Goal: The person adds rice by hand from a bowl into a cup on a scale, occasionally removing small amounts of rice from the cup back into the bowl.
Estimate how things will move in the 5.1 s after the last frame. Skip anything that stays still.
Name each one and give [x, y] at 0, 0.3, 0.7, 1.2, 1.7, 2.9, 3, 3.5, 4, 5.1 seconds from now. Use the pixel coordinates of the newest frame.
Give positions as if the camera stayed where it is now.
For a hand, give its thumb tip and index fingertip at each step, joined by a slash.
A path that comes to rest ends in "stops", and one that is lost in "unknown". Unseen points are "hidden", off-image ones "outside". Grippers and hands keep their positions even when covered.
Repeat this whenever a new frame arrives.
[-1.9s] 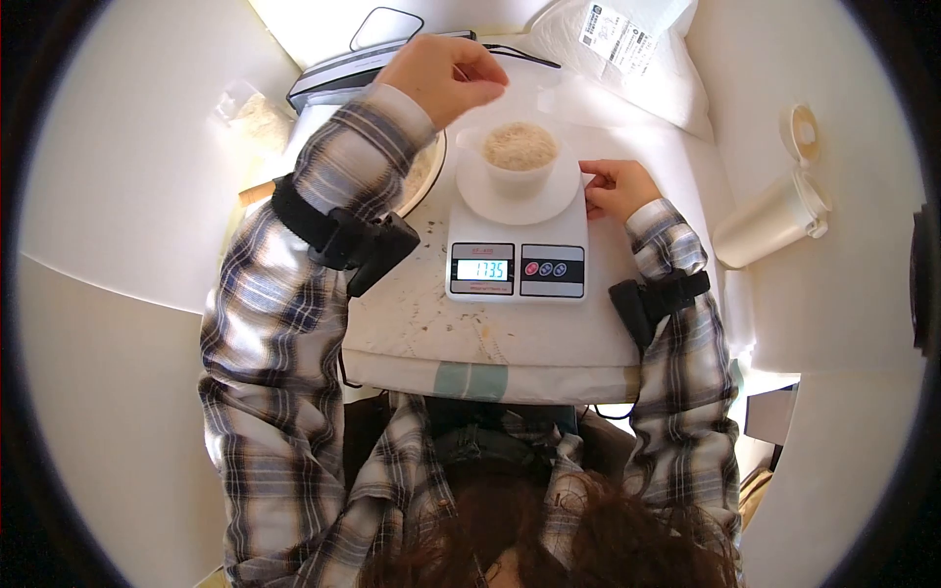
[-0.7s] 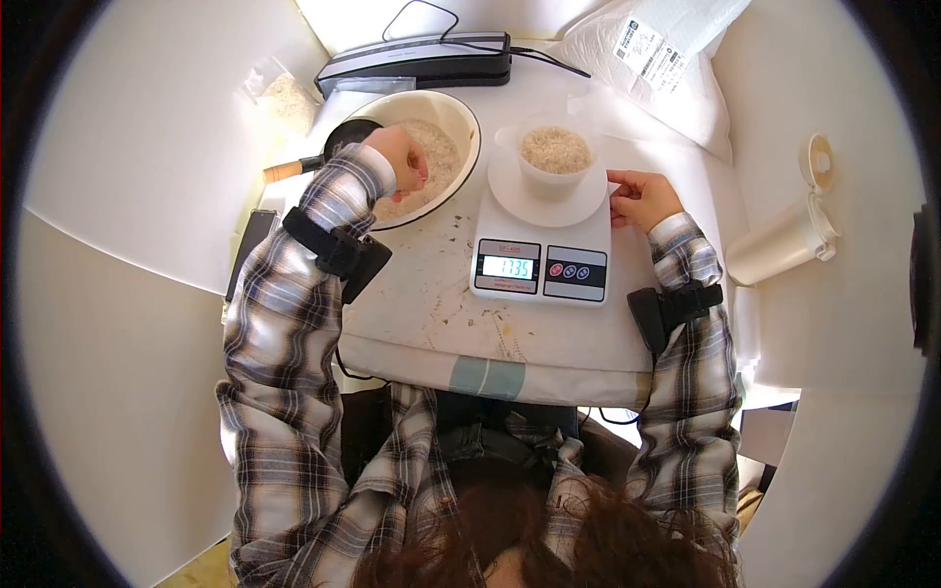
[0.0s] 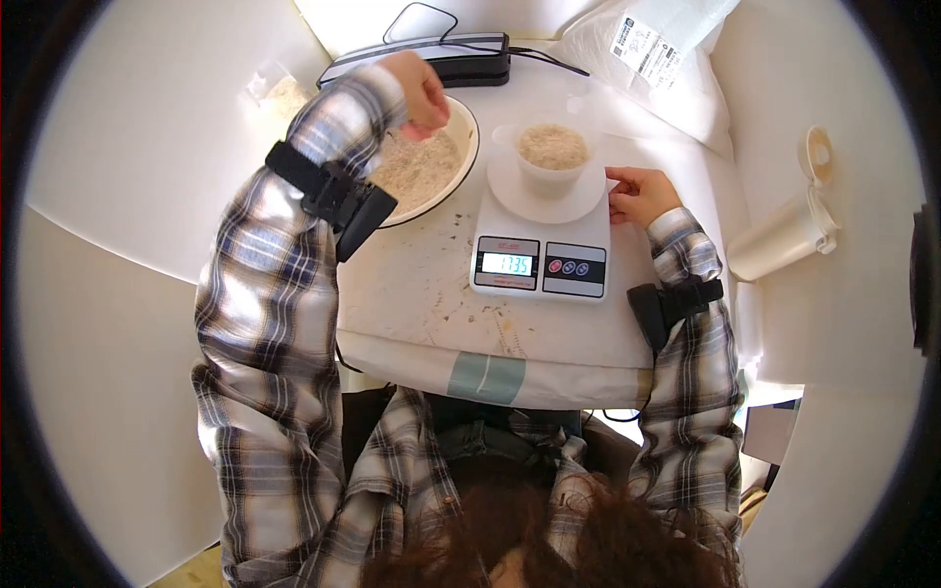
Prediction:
pinch of white rice: [425, 131] [536, 125] [562, 129] [563, 134] [559, 140] [564, 154] stops
left hand: [442, 122]/[438, 119] [550, 121]/[549, 115] [563, 131]/[566, 131] [557, 129]/[577, 120] [562, 133]/[561, 128] [552, 123]/[559, 114] [552, 126]/[558, 112] [553, 121]/[553, 133] [560, 123]/[562, 128] [566, 129]/[568, 132]

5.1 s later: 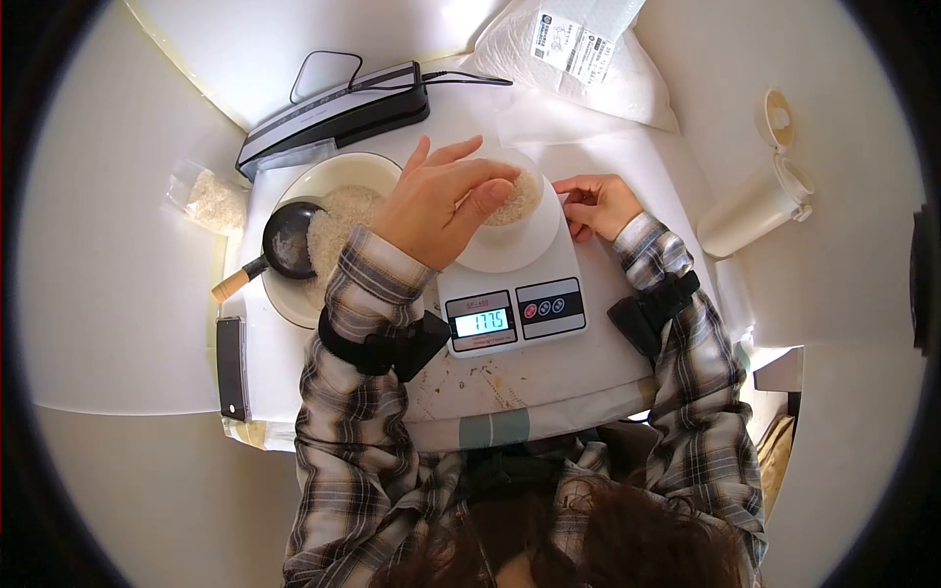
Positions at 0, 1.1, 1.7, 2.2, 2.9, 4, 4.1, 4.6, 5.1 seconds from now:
pinch of white rice: [516, 197] [516, 197] [516, 197] [516, 197] hidden [369, 255] [368, 248] [349, 207] [360, 209]
left hand: [504, 185]/[507, 179] [483, 185]/[484, 179] [475, 193]/[489, 179] [343, 185]/[348, 170] [360, 226]/[375, 204] [370, 259]/[375, 249] [367, 246]/[372, 239] [347, 203]/[350, 198] [361, 200]/[363, 199]

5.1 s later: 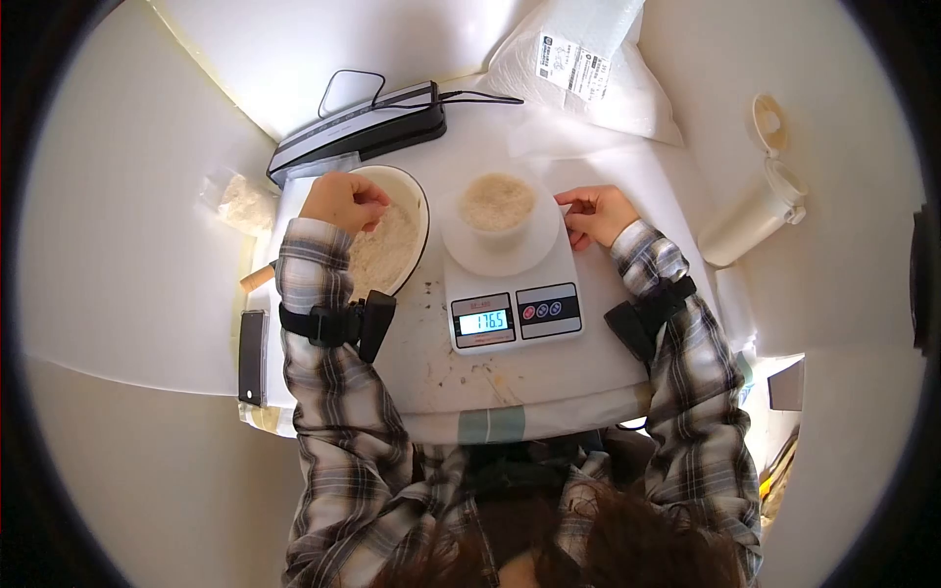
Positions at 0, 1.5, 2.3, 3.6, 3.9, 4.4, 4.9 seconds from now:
pinch of white rice: [378, 215] [498, 181] [489, 182] [494, 200] [494, 200] [380, 279] [357, 244]
left hand: [379, 206]/[381, 206] [497, 182]/[504, 176] [481, 179]/[497, 174] [445, 161]/[451, 153] [394, 227]/[395, 219] [383, 272]/[386, 268] [356, 239]/[359, 236]

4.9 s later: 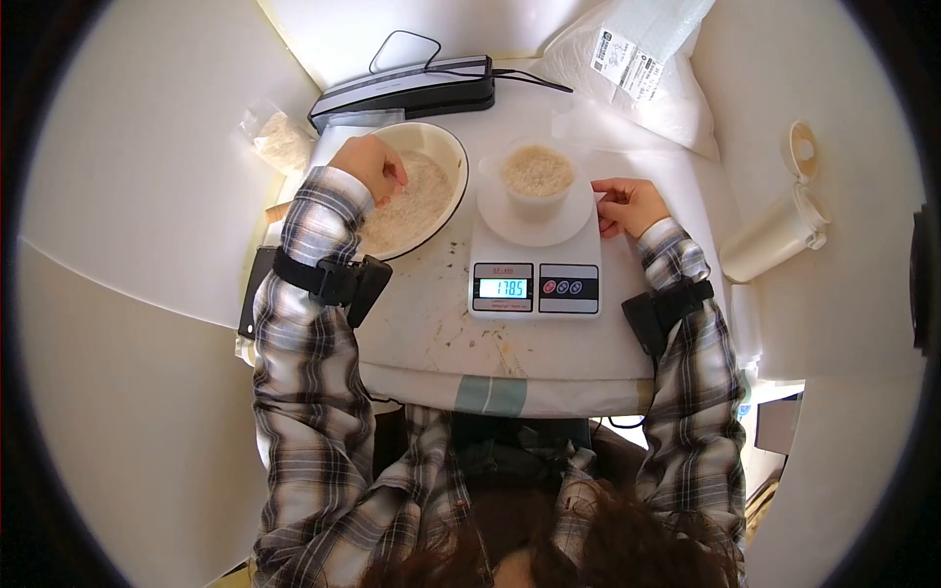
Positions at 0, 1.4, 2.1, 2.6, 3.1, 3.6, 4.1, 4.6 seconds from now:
pinch of white rice: [394, 190] [538, 147] [539, 144] [536, 151] [535, 156] [541, 173] stops
left hand: [393, 186]/[396, 184] [536, 143]/[541, 144] [535, 142]/[539, 135] [530, 144]/[536, 140] [527, 147]/[531, 145] [530, 146]/[535, 140] [526, 144]/[541, 136] [518, 136]/[544, 130]

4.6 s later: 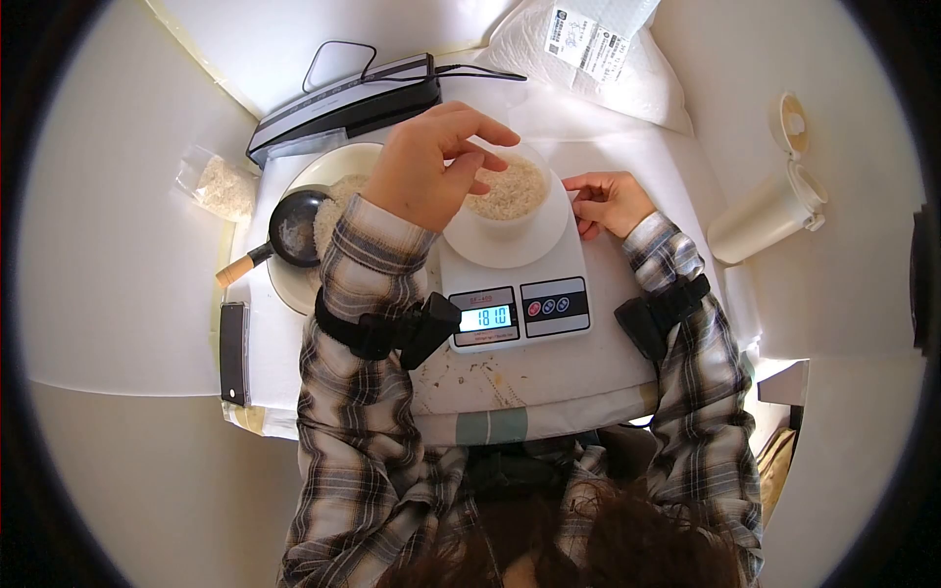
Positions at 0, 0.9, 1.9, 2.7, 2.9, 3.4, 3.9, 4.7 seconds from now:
pinch of white rice: [510, 188] [510, 188] [372, 246] [410, 185] [486, 166] [498, 151] [493, 156] [493, 158]
left hand: [477, 154]/[507, 141] [359, 198]/[358, 190] [370, 230]/[371, 227] [417, 173]/[417, 171] [492, 162]/[494, 158] [503, 153]/[498, 143] [491, 153]/[499, 147] [478, 159]/[504, 153]

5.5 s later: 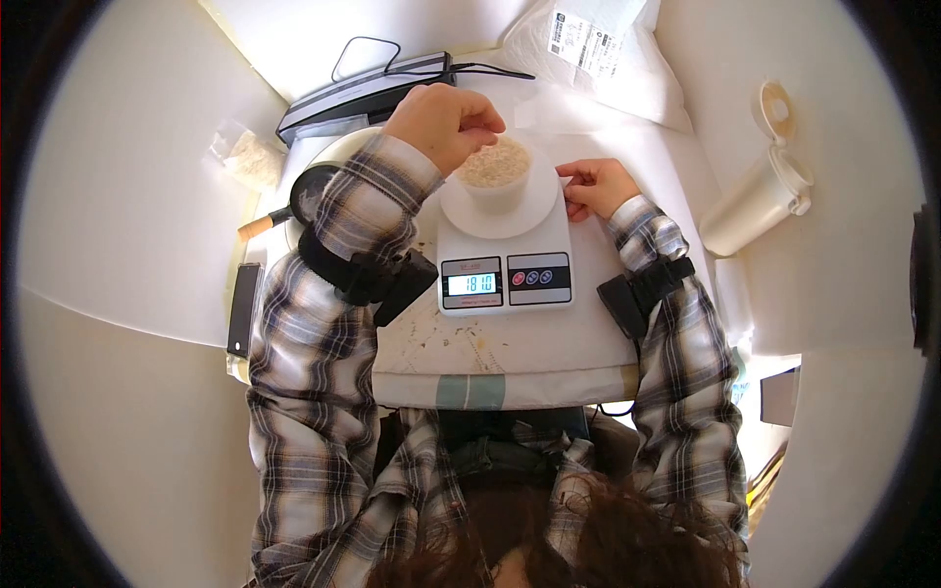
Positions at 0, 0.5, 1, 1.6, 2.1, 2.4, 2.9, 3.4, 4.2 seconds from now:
pinch of white rice: [494, 138] [496, 159] [496, 159] [496, 159] [360, 215] [350, 207] [458, 144] [495, 143] [488, 147]
left hand: [485, 141]/[492, 131] [488, 141]/[490, 133] [392, 139]/[388, 140] [366, 244]/[377, 225] [360, 209]/[364, 209] [354, 195]/[356, 193] [463, 133]/[464, 132] [495, 136]/[497, 135] [468, 143]/[493, 133]

